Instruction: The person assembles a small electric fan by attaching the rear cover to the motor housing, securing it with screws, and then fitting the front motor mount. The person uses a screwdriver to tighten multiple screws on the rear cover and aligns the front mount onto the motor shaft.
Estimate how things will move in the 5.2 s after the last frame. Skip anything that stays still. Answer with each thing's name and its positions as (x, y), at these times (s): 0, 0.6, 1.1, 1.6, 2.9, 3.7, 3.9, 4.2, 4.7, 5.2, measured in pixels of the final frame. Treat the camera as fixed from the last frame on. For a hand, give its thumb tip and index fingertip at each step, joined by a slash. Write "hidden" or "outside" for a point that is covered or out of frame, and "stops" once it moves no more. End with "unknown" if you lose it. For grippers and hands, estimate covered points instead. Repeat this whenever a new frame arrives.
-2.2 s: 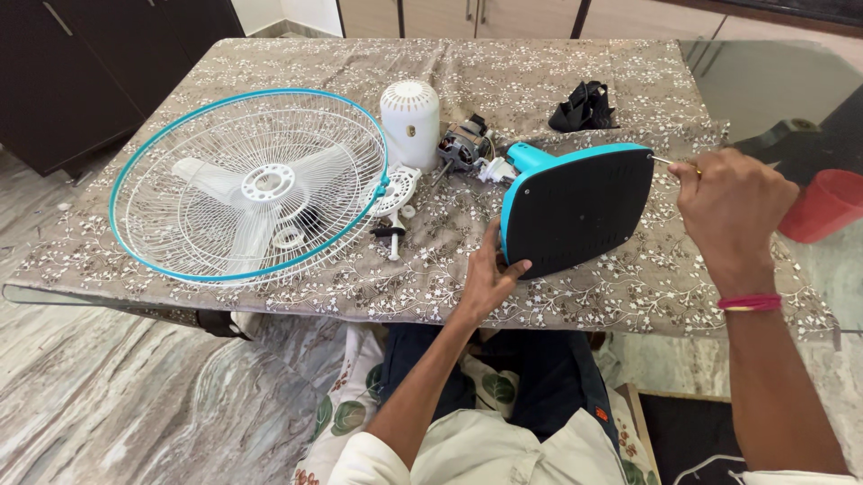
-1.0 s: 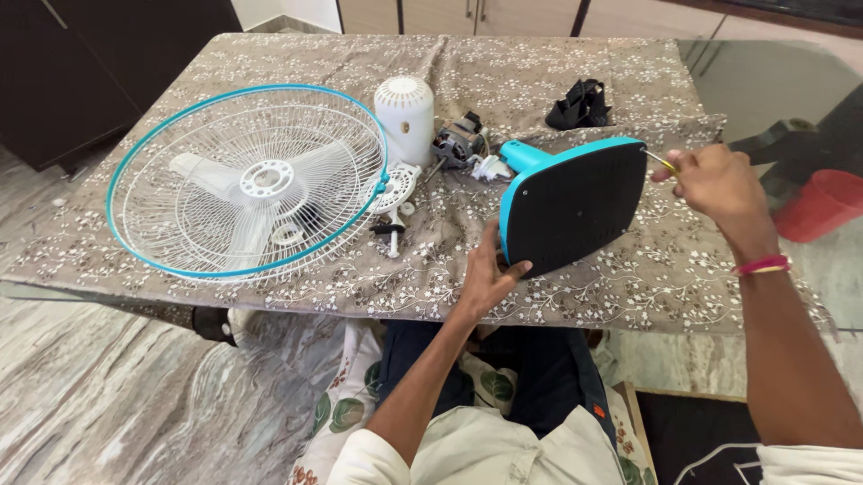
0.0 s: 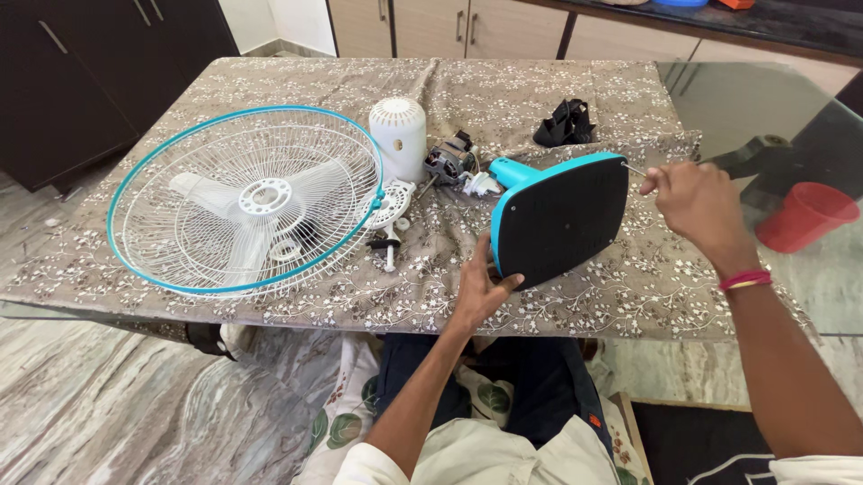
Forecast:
turquoise fan base with stand: (557, 214) (599, 207) (645, 194) (635, 196) stops
yellow screwdriver: (645, 175) (613, 239) (722, 244) (522, 264) (508, 301) stops
left hand: (522, 277)/(504, 233) (581, 308)/(564, 242) (592, 317)/(617, 288) (456, 258)/(462, 251) (381, 246)/(384, 233) (379, 253)/(375, 252) (379, 248)/(374, 241) (392, 227)/(392, 225) (487, 252)/(487, 237) (484, 249)/(477, 254)
right hand: (653, 169)/(647, 190) (559, 272)/(619, 219) (655, 246)/(721, 221) (523, 271)/(519, 252) (527, 236)/(530, 234) (529, 237)/(531, 235) (529, 238)/(531, 237) (529, 234)/(530, 231) (496, 252)/(486, 248) (497, 255)/(492, 249)

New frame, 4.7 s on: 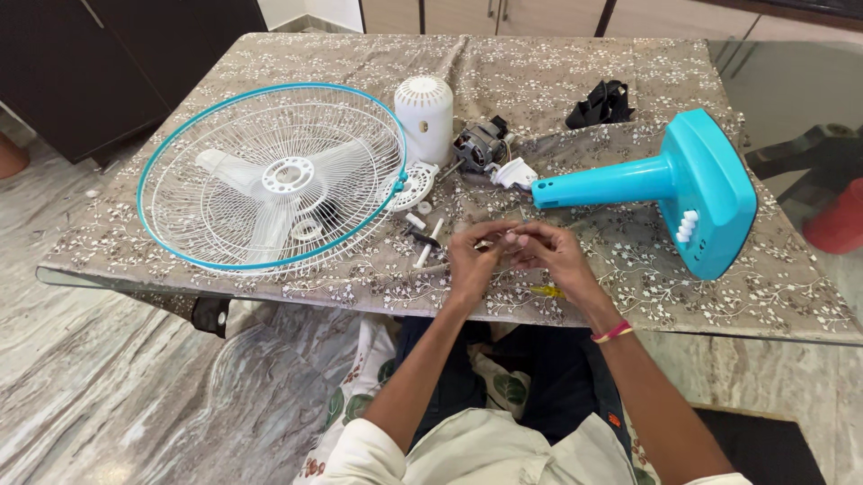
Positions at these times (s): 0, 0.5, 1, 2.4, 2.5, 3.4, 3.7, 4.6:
left hand: (513, 239)/(514, 223) (510, 236)/(502, 240) (506, 233)/(501, 241) (497, 232)/(493, 230) (497, 232)/(492, 232) (498, 232)/(492, 230) (498, 230)/(490, 237) (483, 228)/(484, 222)
right hand: (522, 239)/(512, 234) (523, 242)/(518, 236) (541, 222)/(524, 218) (516, 244)/(510, 229) (516, 242)/(509, 229) (512, 236)/(508, 220) (506, 239)/(502, 228) (503, 233)/(503, 217)

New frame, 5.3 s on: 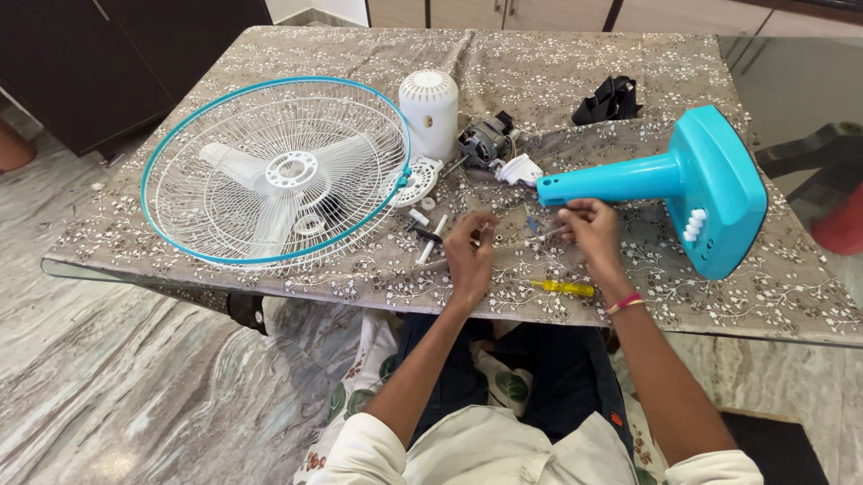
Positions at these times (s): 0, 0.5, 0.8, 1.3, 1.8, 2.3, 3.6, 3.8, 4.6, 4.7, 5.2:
turquoise fan base with stand: (686, 183) (686, 183) (685, 179) (670, 173) (676, 168) (684, 156) (710, 179) stops
metal fan motor with white bracket: (485, 140) (485, 140) (485, 140) (480, 126) (481, 124) (476, 135) (511, 152) stops
left hand: (492, 225)/(497, 220) (500, 225)/(499, 215) (498, 217)/(507, 211) (494, 186)/(512, 142) (508, 158)/(508, 133) (503, 166)/(500, 149) (549, 195)/(550, 189) (552, 212)/(558, 200) (490, 209)/(492, 201) (499, 213)/(500, 205) (557, 236)/(554, 223)
right hand: (563, 212)/(565, 208) (571, 211)/(579, 208) (591, 194)/(600, 196) (613, 173)/(606, 174) (622, 166)/(615, 170) (632, 158)/(621, 158) (659, 171)/(638, 204) (637, 179)/(620, 210) (504, 238)/(504, 229) (512, 232)/(510, 227) (589, 219)/(594, 209)

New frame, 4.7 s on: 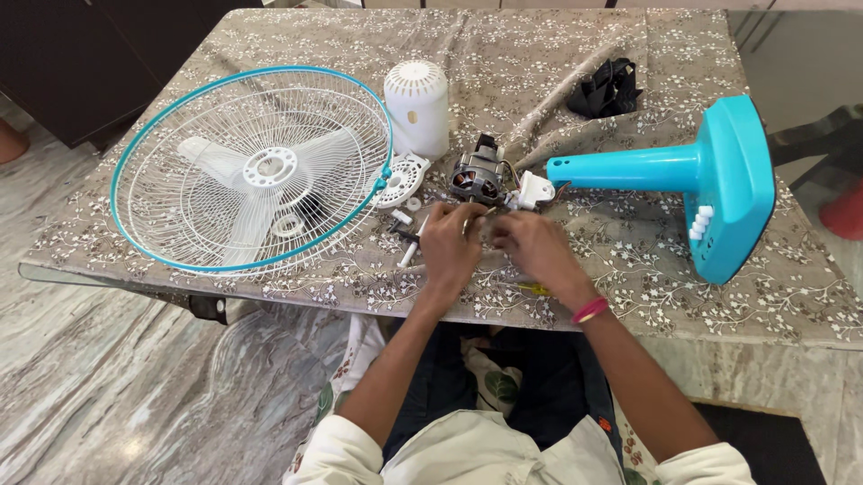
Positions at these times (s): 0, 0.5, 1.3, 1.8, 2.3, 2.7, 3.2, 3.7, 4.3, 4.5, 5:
metal fan motor with white bracket: (480, 174) (480, 174) (480, 174) (480, 174) (476, 177) (484, 174) (495, 213) (502, 213) (495, 211) (486, 213) (481, 206)
white perforated round motor cover: (402, 181) (402, 181) (412, 177) (465, 183) (445, 219) (442, 204) (496, 198) (504, 202) (503, 194) (495, 193) (491, 187)
left hand: (481, 219)/(483, 211) (544, 242)/(541, 227) (411, 210)/(409, 198) (430, 170)/(436, 155) (421, 193)/(428, 181) (418, 194)/(420, 170) (470, 179)/(467, 156) (495, 193)/(491, 158) (491, 237)/(469, 162) (497, 237)/(462, 166) (496, 216)/(442, 161)
right hand: (496, 238)/(495, 232) (578, 223)/(584, 212) (507, 237)/(505, 229) (512, 223)/(510, 207) (481, 236)/(480, 220) (492, 202)/(485, 188) (492, 207)/(509, 185) (496, 208)/(519, 170) (494, 204)/(516, 168) (496, 201)/(504, 177) (526, 214)/(527, 141)

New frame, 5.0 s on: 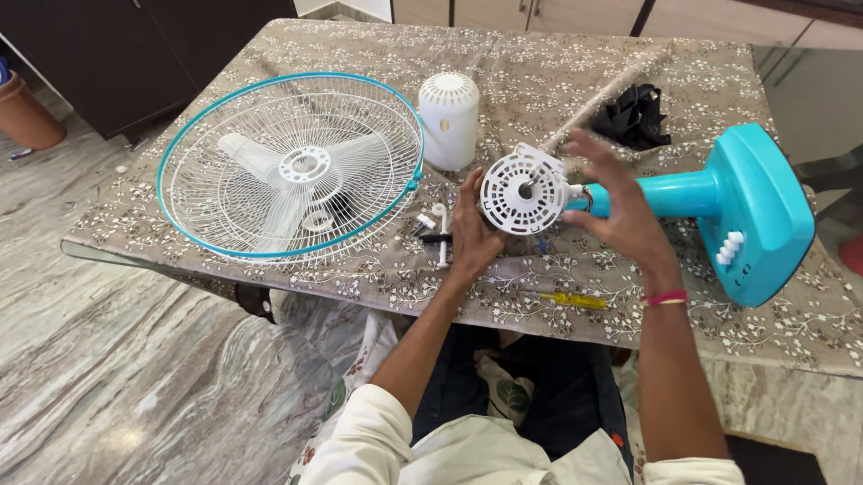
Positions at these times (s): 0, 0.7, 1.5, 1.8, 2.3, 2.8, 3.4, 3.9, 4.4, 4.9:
metal fan motor with white bracket: (523, 206) (513, 210) (506, 207) (500, 210) (494, 211) stops
left hand: (525, 222)/(477, 166) (520, 216)/(471, 168) (517, 215)/(468, 165) (512, 215)/(467, 167) (493, 232)/(479, 188) (499, 231)/(478, 185) (506, 216)/(477, 167) (515, 215)/(473, 168) (515, 218)/(475, 173) (514, 224)/(493, 179)
right hand: (560, 220)/(566, 149) (516, 212)/(518, 183) (510, 208)/(518, 173) (496, 202)/(501, 197) (426, 240)/(424, 237) (417, 244)/(408, 235) (506, 204)/(508, 203) (503, 194)/(504, 193) (506, 194)/(502, 194) (513, 196)/(509, 194)

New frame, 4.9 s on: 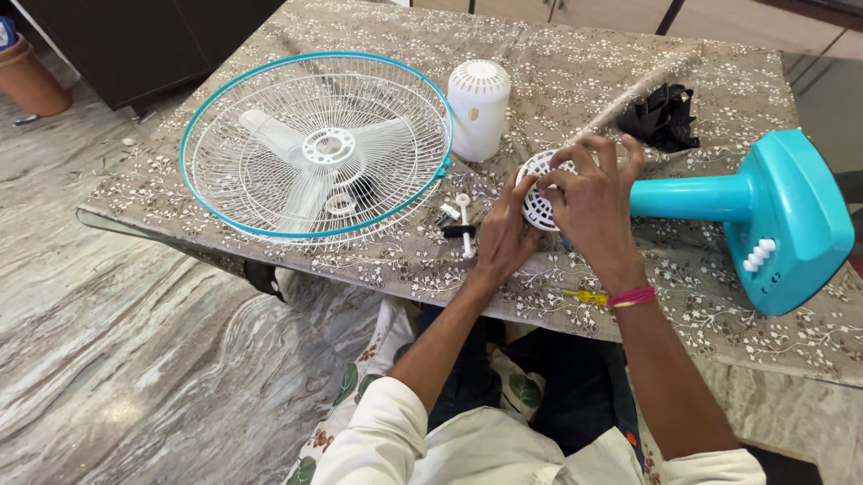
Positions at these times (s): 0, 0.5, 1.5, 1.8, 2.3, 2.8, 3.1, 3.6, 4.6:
yellow screwdriver: (587, 296) (587, 296) (587, 296) (587, 296) (587, 296) (587, 296) (587, 296) (587, 296) (642, 232)
right hand: (547, 190)/(543, 189) (546, 191)/(537, 188) (537, 191)/(535, 186) (540, 189)/(542, 181) (539, 187)/(541, 184) (539, 188)/(539, 189) (535, 191)/(542, 193) (542, 182)/(559, 183) (633, 225)/(638, 210)

